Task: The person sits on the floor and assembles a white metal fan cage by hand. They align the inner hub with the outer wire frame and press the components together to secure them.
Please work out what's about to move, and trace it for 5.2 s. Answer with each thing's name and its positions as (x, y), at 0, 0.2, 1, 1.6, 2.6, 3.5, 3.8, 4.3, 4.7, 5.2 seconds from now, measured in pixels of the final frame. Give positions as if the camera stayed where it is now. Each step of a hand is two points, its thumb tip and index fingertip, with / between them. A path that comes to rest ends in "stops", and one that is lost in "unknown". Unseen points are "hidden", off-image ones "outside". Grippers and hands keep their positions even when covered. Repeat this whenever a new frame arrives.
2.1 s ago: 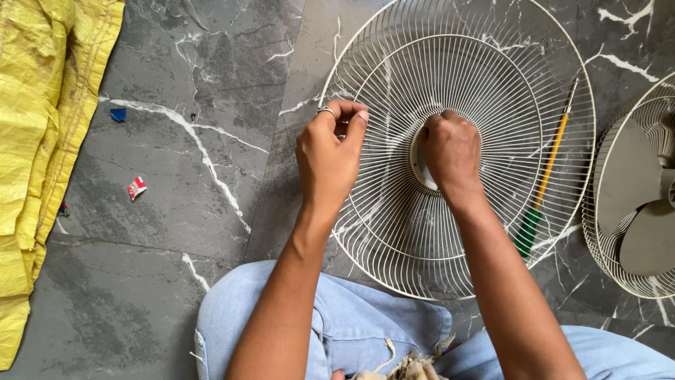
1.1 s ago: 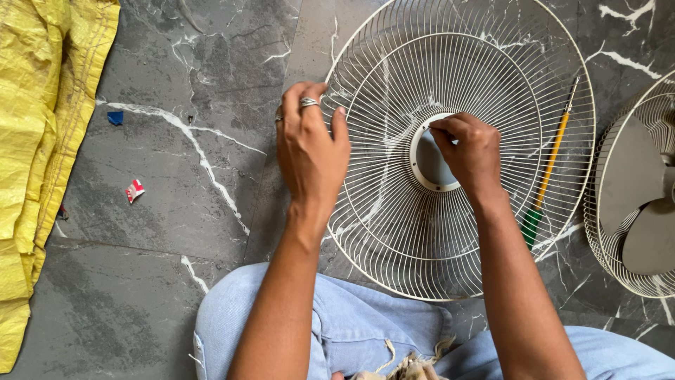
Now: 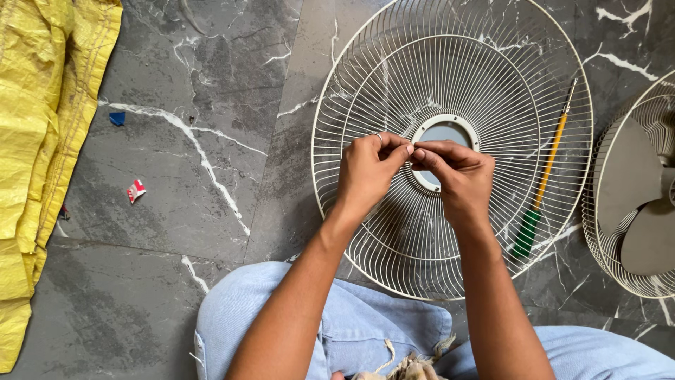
small metal screw: (412, 149) (439, 127) (422, 128) hidden hidden hidden hidden hidden (425, 127) (425, 127)
left hand: (408, 146)/(408, 146) (390, 126)/(389, 124) (321, 114)/(312, 97) (315, 112)/(314, 95) (316, 111)/(317, 100) (318, 112)/(320, 103) unknown
right hand: (422, 153)/(420, 143) (446, 131)/(446, 124) (429, 127)/(427, 123) (429, 127)/(425, 120) (435, 125)/(432, 131) (429, 124)/(432, 124) (430, 128)/(425, 124) (428, 126)/(430, 122) (429, 130)/(427, 123) (428, 125)/(434, 131)

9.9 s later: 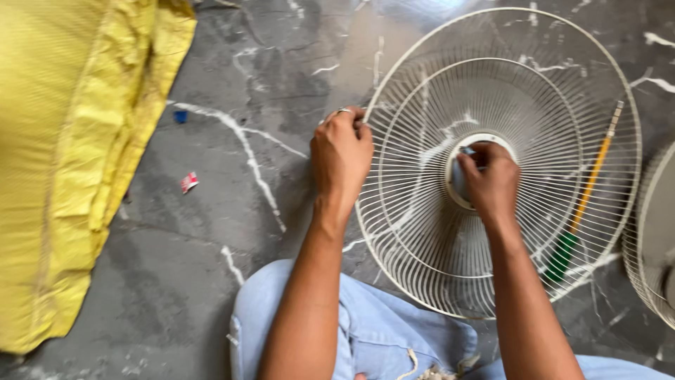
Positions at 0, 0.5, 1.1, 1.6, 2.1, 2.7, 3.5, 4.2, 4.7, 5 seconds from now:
white wire fan guard with hub: (481, 171) (464, 171) (464, 171) (464, 171) (464, 173) stops
small metal screw: hidden hidden hidden (504, 177) (512, 165) stops
left hand: (358, 123)/(360, 115) (239, 120)/(236, 114) (489, 199)/(489, 190) (482, 192)/(479, 181) (485, 198)/(481, 192) (491, 203)/(487, 199) (489, 209)/(482, 205) stops
right hand: (462, 157)/(473, 150) (500, 169)/(513, 162) (509, 207)/(508, 188) (509, 180)/(508, 172) (519, 172)/(520, 163) (518, 168)/(519, 161) (514, 167)/(519, 170) (522, 166)/(522, 160) stops

